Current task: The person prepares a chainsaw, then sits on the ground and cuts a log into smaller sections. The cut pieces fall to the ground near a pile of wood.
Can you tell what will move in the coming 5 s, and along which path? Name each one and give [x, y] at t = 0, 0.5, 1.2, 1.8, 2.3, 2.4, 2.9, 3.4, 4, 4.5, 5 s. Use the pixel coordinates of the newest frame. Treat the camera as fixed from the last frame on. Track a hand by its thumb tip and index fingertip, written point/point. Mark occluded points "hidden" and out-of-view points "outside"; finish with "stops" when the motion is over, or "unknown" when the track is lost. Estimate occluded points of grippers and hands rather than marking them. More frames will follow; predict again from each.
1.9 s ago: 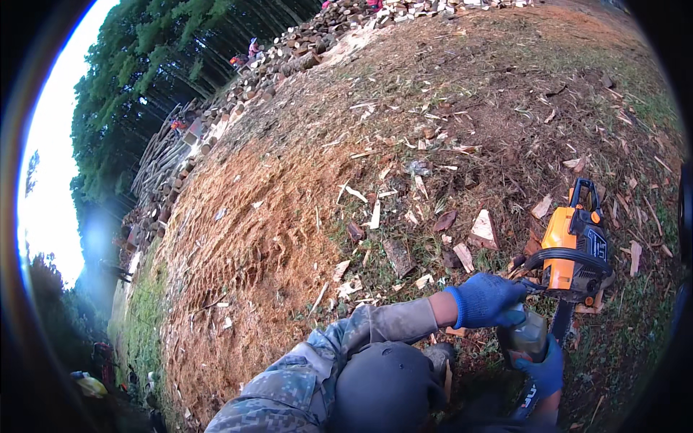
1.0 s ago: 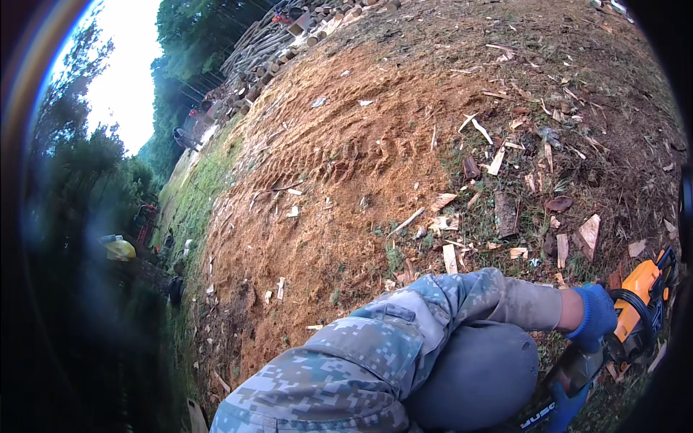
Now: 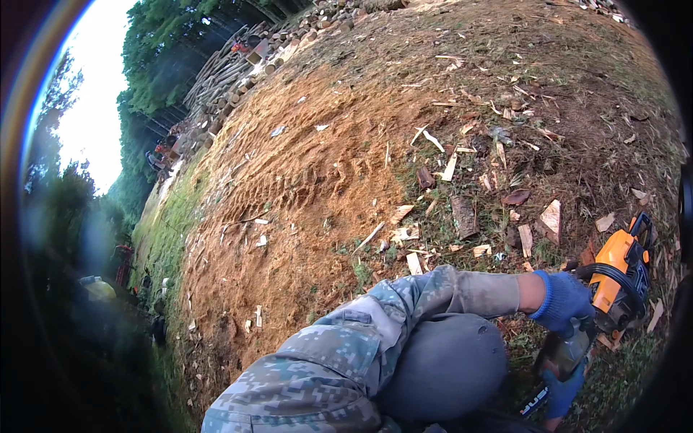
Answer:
black oil bottle with white cap: [566, 349] [568, 345] [573, 380] outside hidden hidden hidden hidden hidden hidden hidden
left hand: [566, 336]/[573, 321] [588, 311]/[576, 297] [553, 366]/[568, 351] [564, 352]/[589, 333] [561, 360]/[586, 341] [560, 356]/[584, 339] [554, 348]/[579, 331] [557, 353]/[581, 332] stops
right hand: [547, 373]/[575, 352] [551, 365]/[582, 352] [511, 389]/[531, 354] outside/[584, 432] [593, 372]/[602, 372] [593, 345]/[607, 346] [605, 334]/[616, 331] [610, 328]/[619, 324] [617, 329]/[622, 328] stops

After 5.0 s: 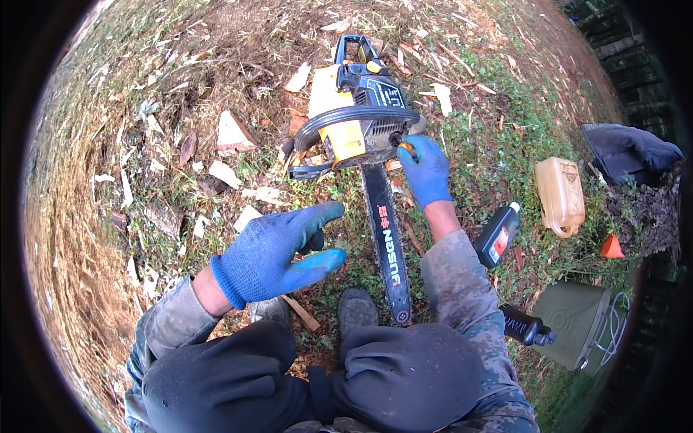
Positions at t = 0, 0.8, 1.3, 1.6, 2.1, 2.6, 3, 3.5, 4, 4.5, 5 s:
orange chainsaw tank cap: [406, 147] [401, 141] [395, 138] [394, 139] [393, 141] [396, 139] [394, 139] [391, 141] [387, 142] hidden hidden
right hand: [402, 151]/[407, 140] [399, 145]/[403, 136] [407, 141]/[403, 139] [407, 143]/[399, 136] [402, 145]/[401, 132] [400, 142]/[406, 135] [398, 140]/[413, 142] [395, 138]/[407, 141] [390, 152]/[391, 143] [386, 139]/[397, 134] [398, 152]/[401, 140]

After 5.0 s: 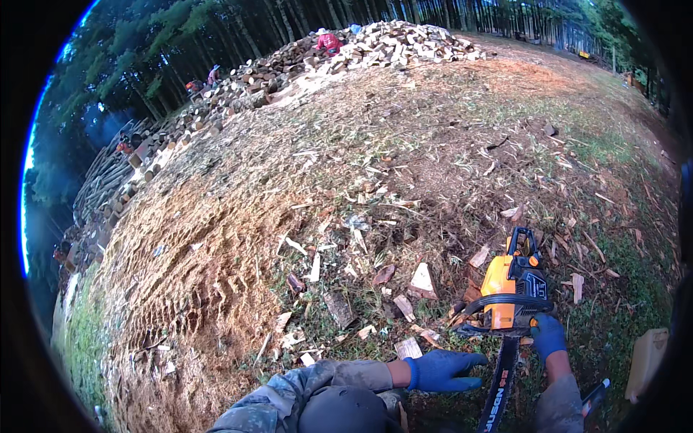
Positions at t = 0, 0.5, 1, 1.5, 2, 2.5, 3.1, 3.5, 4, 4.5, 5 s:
orange and black chainsaw: [512, 294] [512, 294] [512, 294] [512, 294] [512, 294] [512, 294] [514, 293] [508, 298] [484, 305] [325, 357] [251, 357]
left hand: [476, 384]/[485, 358] [479, 382]/[488, 353] [476, 381]/[486, 353] [477, 383]/[485, 356] [477, 384]/[483, 358] [472, 385]/[481, 361] [489, 314]/[494, 289] [502, 314]/[491, 312] [503, 339]/[488, 340] [299, 330]/[292, 343] [210, 366]/[211, 361]
right hand: [532, 329]/[537, 320] [539, 315]/[545, 320] [540, 315]/[544, 313] [535, 323]/[541, 320] [537, 316]/[543, 320] [533, 318]/[537, 325] [528, 317]/[531, 325] [530, 321]/[531, 332] [541, 344]/[539, 350] outside [419, 425]/[425, 423]

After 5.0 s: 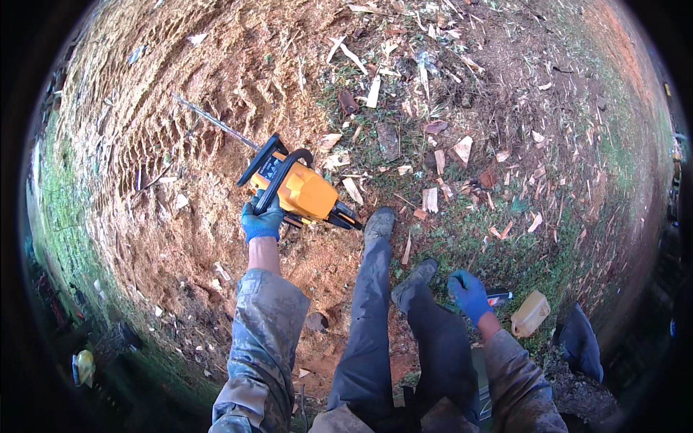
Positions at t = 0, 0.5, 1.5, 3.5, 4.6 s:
orange and black chainsaw: [295, 186] [285, 199] [286, 204] [331, 274] [181, 70]
left hand: [249, 204]/[251, 199] [254, 237]/[242, 232] [266, 194]/[263, 204] [289, 275]/[292, 278] [142, 70]/[146, 75]
right hand: [448, 282]/[448, 280] [351, 245]/[349, 241] [283, 251]/[292, 230] [430, 292]/[423, 255] [254, 45]/[257, 34]

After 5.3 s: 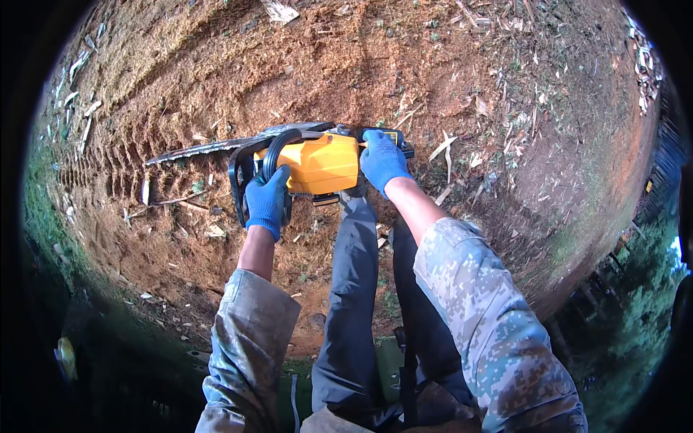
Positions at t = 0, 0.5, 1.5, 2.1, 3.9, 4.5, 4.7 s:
orange and black chainsaw: [310, 165] [319, 153] [316, 151] [325, 155] hidden hidden hidden
left hand: [285, 168]/[283, 173] [298, 158]/[296, 167] [282, 150]/[287, 159] [296, 156]/[298, 164] unknown
right hand: [364, 153]/[370, 142] [328, 206]/[325, 183] [432, 248]/[427, 254] [386, 151]/[380, 136] [628, 236]/[625, 178] unknown

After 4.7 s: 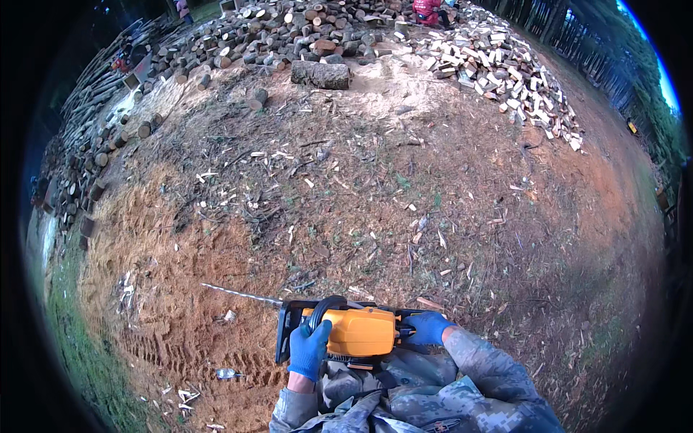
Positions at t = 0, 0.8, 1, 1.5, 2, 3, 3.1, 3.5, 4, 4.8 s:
orange and black chainsaw: [349, 330] [265, 154] [259, 147] [251, 137] [257, 131] [260, 97] [261, 96] [265, 103] [263, 111] [266, 111]
left hand: [328, 322]/[327, 330] [251, 156]/[252, 159] [246, 152]/[247, 155] [240, 144]/[241, 144] [246, 136]/[248, 137] [266, 96]/[268, 97] [264, 96]/[266, 97] [262, 104]/[264, 103] [257, 109]/[259, 108] [255, 110]/[257, 110]
right hand: [403, 341]/[403, 326] [406, 178]/[408, 175] [373, 147]/[373, 146] [358, 107]/[359, 108] [330, 101]/[335, 104] [344, 77]/[348, 79] [337, 69]/[341, 72] [325, 66]/[329, 67] [310, 63]/[314, 66] [299, 70]/[303, 68]

